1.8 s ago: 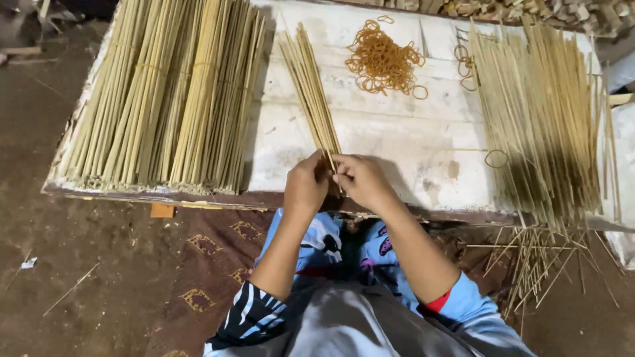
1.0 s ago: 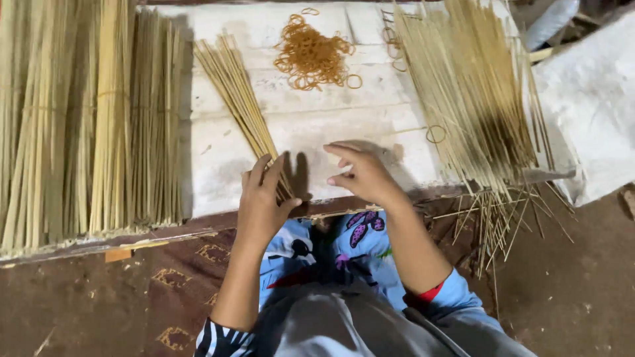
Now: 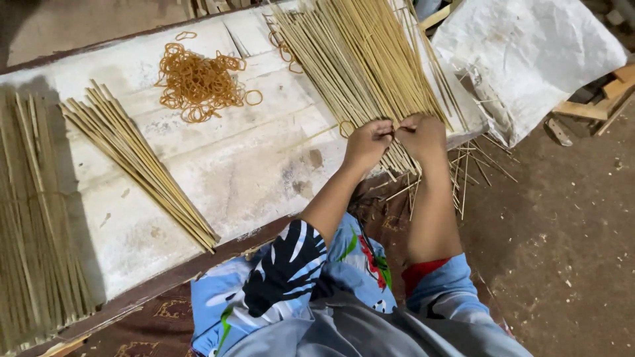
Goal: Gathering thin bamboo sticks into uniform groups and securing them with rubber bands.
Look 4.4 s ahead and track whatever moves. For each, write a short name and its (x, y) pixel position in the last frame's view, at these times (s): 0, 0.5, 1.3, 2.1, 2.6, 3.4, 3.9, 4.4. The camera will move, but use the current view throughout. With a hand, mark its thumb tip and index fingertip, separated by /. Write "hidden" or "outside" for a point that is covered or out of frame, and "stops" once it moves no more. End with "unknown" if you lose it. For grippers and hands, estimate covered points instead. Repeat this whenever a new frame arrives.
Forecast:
thin bamboo stick: hidden (383, 68) (120, 185) hidden hidden hidden hidden hidden
thin bamboo stick: hidden (401, 66) (158, 180) hidden hidden hidden hidden hidden
left hand: (389, 140)/(389, 126) (385, 129)/(387, 119) (191, 242)/(156, 219) (201, 258)/(159, 223) (274, 218)/(258, 186) (381, 137)/(381, 129) (376, 132)/(375, 125) (374, 149)/(364, 125)
right hand: (400, 132)/(403, 126) (395, 140)/(397, 132) (224, 235)/(205, 216) (198, 245)/(178, 226) (348, 128)/(353, 109) (404, 123)/(404, 119) (396, 135)/(402, 129) (401, 130)/(400, 127)

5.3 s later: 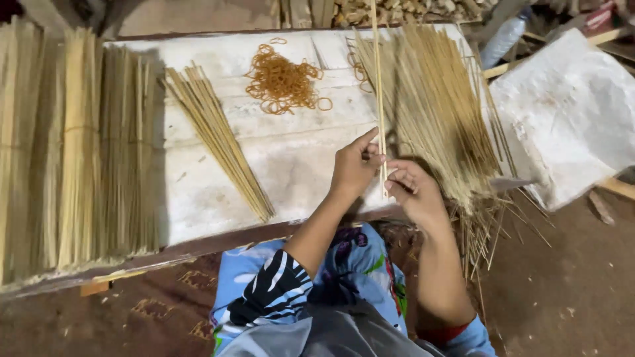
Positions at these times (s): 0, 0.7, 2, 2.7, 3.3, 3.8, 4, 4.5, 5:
thin bamboo stick: (378, 101) (184, 148) hidden hidden hidden hidden hidden hidden hidden
thin bamboo stick: (381, 99) (211, 150) hidden hidden hidden hidden hidden hidden hidden
thin bamboo stick: hidden hidden hidden hidden hidden (454, 86) (465, 89) (378, 96) (208, 161)
thin bamboo stick: hidden hidden hidden hidden hidden (456, 90) (469, 89) (431, 86) (229, 164)
left hand: (381, 160)/(374, 133) (235, 200)/(213, 183) (263, 228)/(232, 184) (403, 193)/(399, 166) (437, 149)/(438, 144) (448, 151)/(442, 137) (445, 160)/(439, 146) (369, 178)/(370, 150) (249, 230)/(231, 203)
right hand: (387, 183)/(389, 165) (253, 213)/(247, 193) (253, 217)/(243, 201) (445, 157)/(450, 152) (456, 161)/(455, 157) (443, 177)/(449, 165) (436, 175)/(450, 156) (385, 185)/(395, 154) (271, 232)/(256, 201)

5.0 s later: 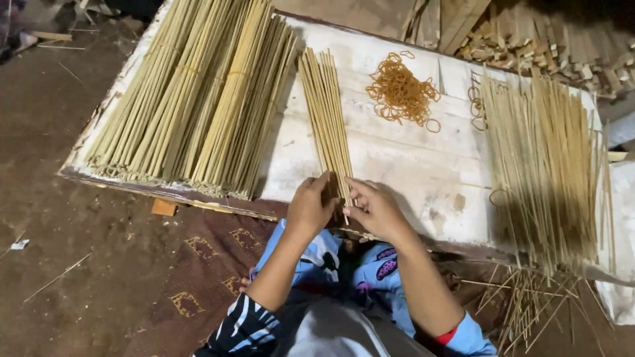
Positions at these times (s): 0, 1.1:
left hand: (336, 203)/(327, 174) (381, 201)/(386, 157)
right hand: (350, 212)/(346, 180) (455, 185)/(467, 165)

